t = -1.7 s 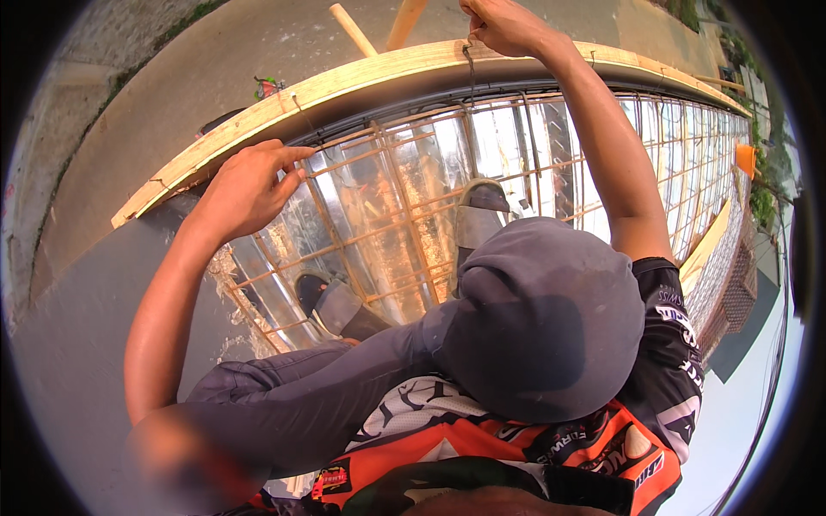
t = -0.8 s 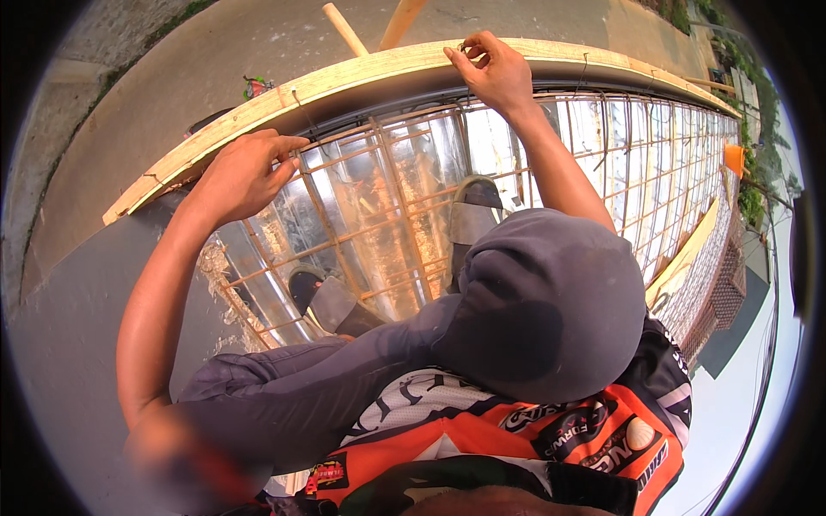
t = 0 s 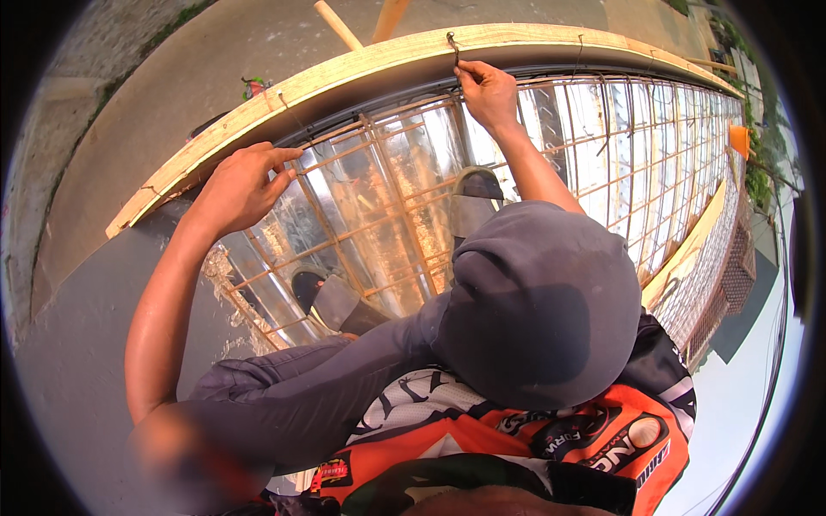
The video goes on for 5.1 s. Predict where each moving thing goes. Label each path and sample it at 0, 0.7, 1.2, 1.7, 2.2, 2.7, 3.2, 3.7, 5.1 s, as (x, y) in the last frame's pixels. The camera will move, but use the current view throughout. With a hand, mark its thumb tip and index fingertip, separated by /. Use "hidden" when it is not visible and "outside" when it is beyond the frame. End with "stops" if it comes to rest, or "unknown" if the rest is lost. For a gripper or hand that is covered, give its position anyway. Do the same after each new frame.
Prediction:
white tape measure: hidden hidden hidden hidden hidden (510, 196) (342, 218) (311, 224) (334, 244)
left hand: (287, 174)/(297, 156) (310, 143)/(308, 136) (318, 146)/(310, 154) (323, 153)/(316, 148) (315, 164)/(312, 179) (334, 191)/(346, 180) (349, 197)/(360, 208) (311, 198)/(297, 189) (297, 138)/(298, 136)
right hand: (455, 71)/(458, 64) (407, 150)/(405, 133) (350, 193)/(351, 188) (343, 180)/(351, 179) (426, 114)/(434, 107) (519, 204)/(525, 184) (418, 225)/(420, 193) (328, 227)/(340, 207) (350, 228)/(346, 234)

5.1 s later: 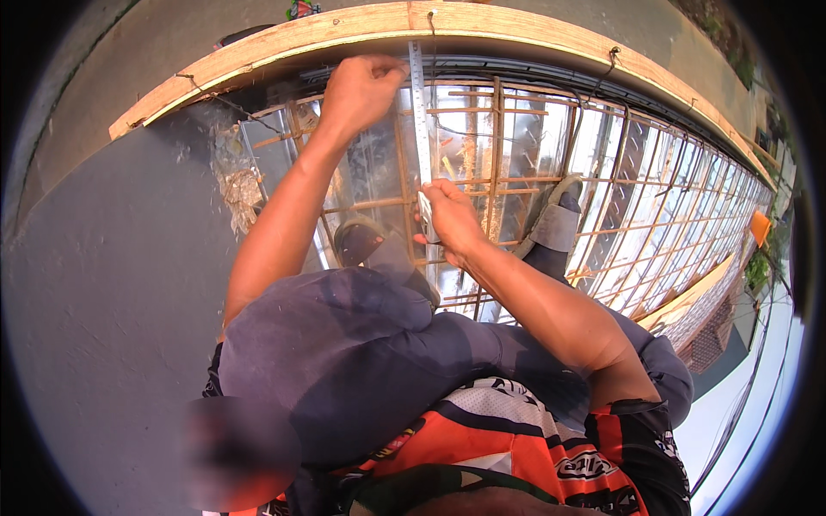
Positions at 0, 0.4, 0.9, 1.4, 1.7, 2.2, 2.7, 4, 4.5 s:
white tape measure: (427, 209) (428, 216) (447, 221) (441, 214) (421, 222) hidden hidden hidden hidden
thin metal tie wire: (235, 108) (235, 108) (211, 97) (219, 98) (220, 95) (232, 99) (225, 101) (219, 102) (234, 111)
left hand: (403, 70)/(398, 67) (358, 72)/(356, 75) (238, 99)/(231, 94) (241, 90)/(240, 85) (246, 85)/(242, 85) (244, 96)/(233, 94) (230, 101)/(250, 94) (244, 96)/(243, 86) (250, 115)/(241, 114)
right hand: (424, 187)/(416, 192) (424, 185)/(416, 191) (445, 192)/(436, 195) (434, 228)/(438, 200) (424, 234)/(409, 205) (421, 230)/(407, 204) stops

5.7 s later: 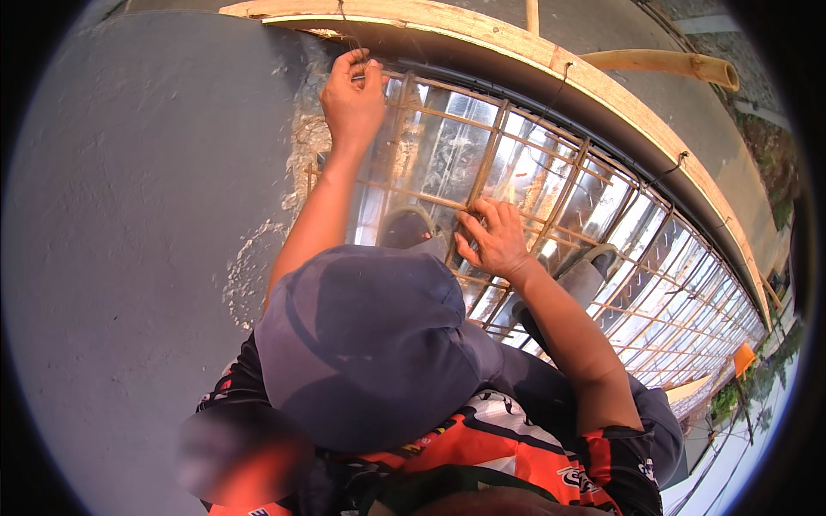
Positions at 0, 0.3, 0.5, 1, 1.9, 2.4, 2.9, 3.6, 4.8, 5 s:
thin metal tie wire: (357, 49) (362, 59) (359, 49) (359, 45) (368, 63) (359, 49) (352, 44) (367, 69) (357, 56) (351, 56)
left hand: (377, 59)/(369, 59) (358, 79)/(350, 85) (370, 55)/(360, 61) (388, 73)/(362, 53) (383, 96)/(375, 93) (373, 62)/(363, 59) (407, 76)/(364, 48) (365, 116)/(358, 123) (343, 97)/(329, 99) (343, 69)/(330, 69)

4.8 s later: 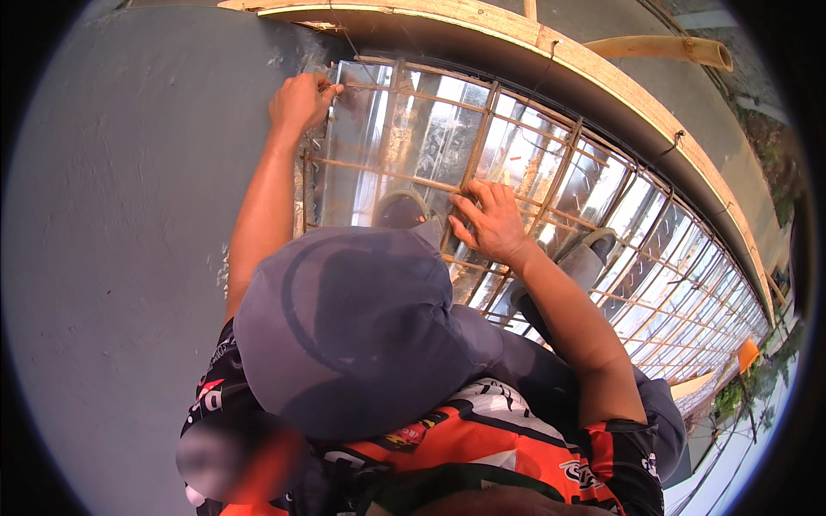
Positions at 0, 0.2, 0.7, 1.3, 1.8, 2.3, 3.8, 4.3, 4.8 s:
thin metal tie wire: (351, 46) (346, 46) (322, 65) (342, 37) (342, 37) (342, 37) (355, 36) (352, 38) (361, 46)
left hand: (339, 86)/(325, 89) (338, 59)/(325, 60) (310, 121)/(301, 127) (369, 140)/(361, 144) (368, 136)/(362, 135) (373, 145)/(370, 130) (383, 74)/(369, 72) (363, 71)/(348, 64) (342, 79)/(346, 78)
right hand: (457, 221)/(456, 198) (455, 221)/(454, 198) (457, 219)/(455, 196) (420, 166)/(423, 141) (386, 25)/outside (395, 16)/outside (379, 63)/(381, 60) (368, 66)/(366, 70) (392, 65)/(386, 57)

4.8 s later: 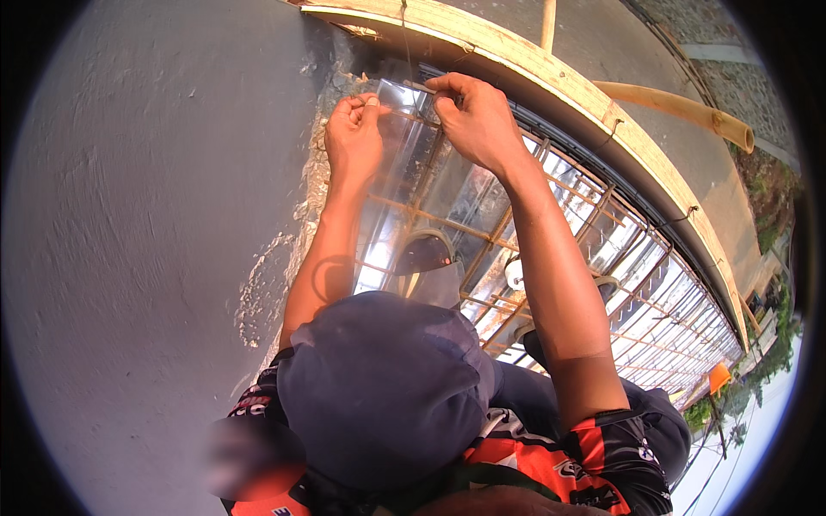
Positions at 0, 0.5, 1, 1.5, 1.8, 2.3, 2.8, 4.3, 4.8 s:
thin metal tie wire: (409, 67) (378, 50) (377, 80) (400, 103) (418, 101) (393, 93) (416, 122) (403, 91) (346, 78)
left hand: (379, 98)/(381, 97) (373, 53)/(371, 57) (365, 65)/(367, 68) (396, 149)/(404, 168) (399, 123)/(404, 138) (421, 128)/(411, 98) (414, 156)/(416, 120) (407, 127)/(400, 123) (345, 119)/(353, 126)
right hand: (445, 99)/(435, 86) (419, 106)/(423, 87) (424, 107)/(429, 91) (402, 143)/(387, 137) (420, 138)/(407, 143) (434, 108)/(442, 102) (431, 202)/(441, 202) (439, 166)/(442, 147) (426, 158)/(427, 148)

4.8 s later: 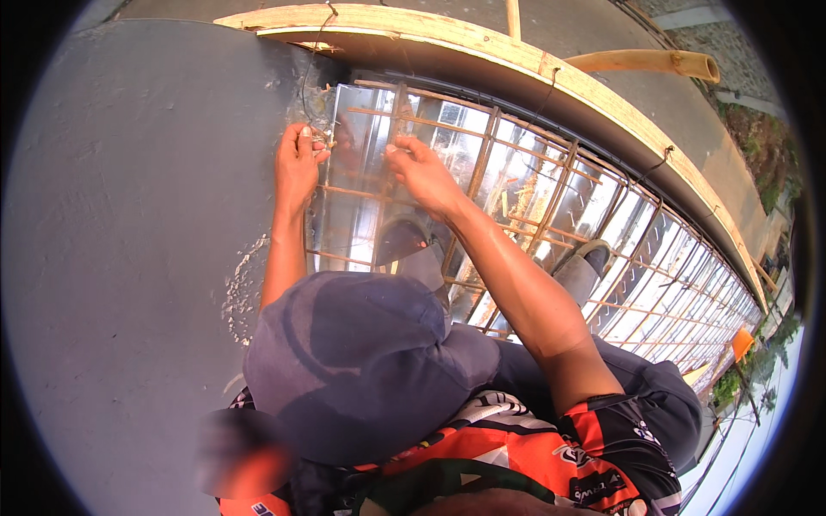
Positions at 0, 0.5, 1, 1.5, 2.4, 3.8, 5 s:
thin metal tie wire: (305, 90) (352, 93) (361, 91) (362, 95) (368, 85) (367, 74) hidden
left hand: (310, 128)/(319, 134) (371, 127)/(373, 127) (385, 133)/(388, 128) (383, 134)/(389, 131) (384, 111)/(375, 110) (380, 96)/(375, 100) (152, 222)/(168, 172)
right hand: (385, 149)/(390, 144) (409, 124)/(383, 138) (409, 138)/(388, 142) (405, 146)/(409, 140) (429, 154)/(425, 139) (395, 85)/(395, 75) (205, 198)/(193, 138)

